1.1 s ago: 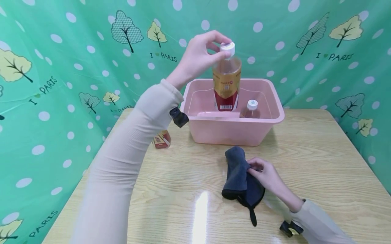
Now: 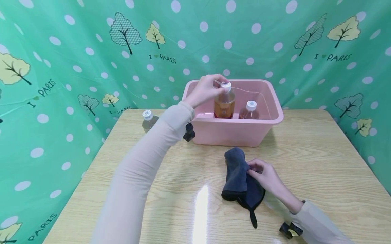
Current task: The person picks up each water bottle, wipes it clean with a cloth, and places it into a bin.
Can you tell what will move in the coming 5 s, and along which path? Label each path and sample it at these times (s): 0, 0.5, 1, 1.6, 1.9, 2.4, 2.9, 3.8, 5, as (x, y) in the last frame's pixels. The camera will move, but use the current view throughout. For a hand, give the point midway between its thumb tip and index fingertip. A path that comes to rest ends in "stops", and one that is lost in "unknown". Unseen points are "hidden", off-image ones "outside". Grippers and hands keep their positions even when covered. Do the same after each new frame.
tea bottle with white cap: (225, 103) (226, 108) (226, 111) stops
tea bottle with white cap: (150, 122) (150, 122) (150, 122) (150, 122) (150, 122) (150, 122) (150, 122) (150, 122) (155, 130)
left hand: (227, 86) (228, 94) (228, 101) (229, 106) (229, 105) (222, 103) (201, 103) (164, 106) (147, 112)

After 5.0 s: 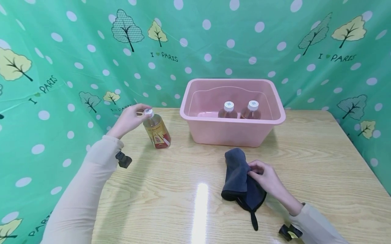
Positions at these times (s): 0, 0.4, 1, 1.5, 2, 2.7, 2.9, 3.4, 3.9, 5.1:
tea bottle with white cap: (156, 129) (156, 131) (163, 135) (174, 141) (191, 146) (211, 157) (213, 158) stops
dark gray cloth: (243, 181) (243, 181) (242, 180) (242, 180) (242, 180) (241, 180) (241, 180) (240, 179) (237, 171) (233, 173)
left hand: (148, 111) (148, 111) (156, 116) (171, 125) (191, 131) (212, 142) (214, 144) (218, 149) stops
right hand: (246, 171) (246, 170) (246, 170) (245, 170) (245, 170) (244, 170) (244, 169) (243, 168) (239, 158) (233, 160)

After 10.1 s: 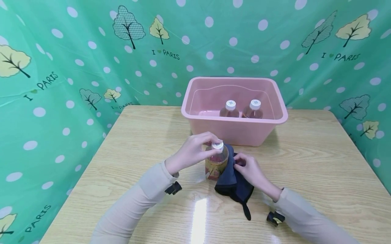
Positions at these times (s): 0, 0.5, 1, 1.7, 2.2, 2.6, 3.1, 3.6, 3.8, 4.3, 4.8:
dark gray cloth: (233, 178) (235, 177) (244, 176) (245, 176) (245, 175) (245, 176) (242, 172) (237, 168) (236, 168) stops
right hand: (232, 164) (238, 164) (248, 166) (250, 165) (249, 165) (249, 165) (246, 160) (240, 154) (238, 153) (234, 153) (234, 155)

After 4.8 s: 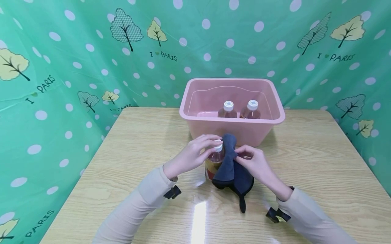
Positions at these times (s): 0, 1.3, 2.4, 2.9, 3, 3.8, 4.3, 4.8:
dark gray cloth: (232, 169) (232, 180) (232, 175) (232, 170) (232, 170) (232, 173) (233, 178) (232, 180)
right hand: (233, 155) (231, 165) (233, 160) (233, 156) (233, 156) (232, 159) (231, 163) (231, 165)

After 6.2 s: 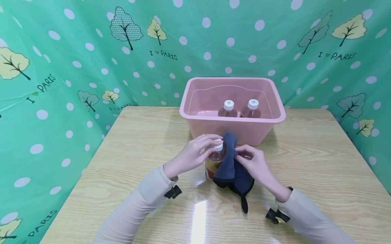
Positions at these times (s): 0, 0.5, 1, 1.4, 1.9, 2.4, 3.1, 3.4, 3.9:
dark gray cloth: (233, 169) (232, 171) (232, 175) (233, 176) (234, 176) (242, 172) stops
right hand: (234, 154) (232, 158) (232, 161) (231, 163) (234, 163) (247, 161) (249, 163) stops

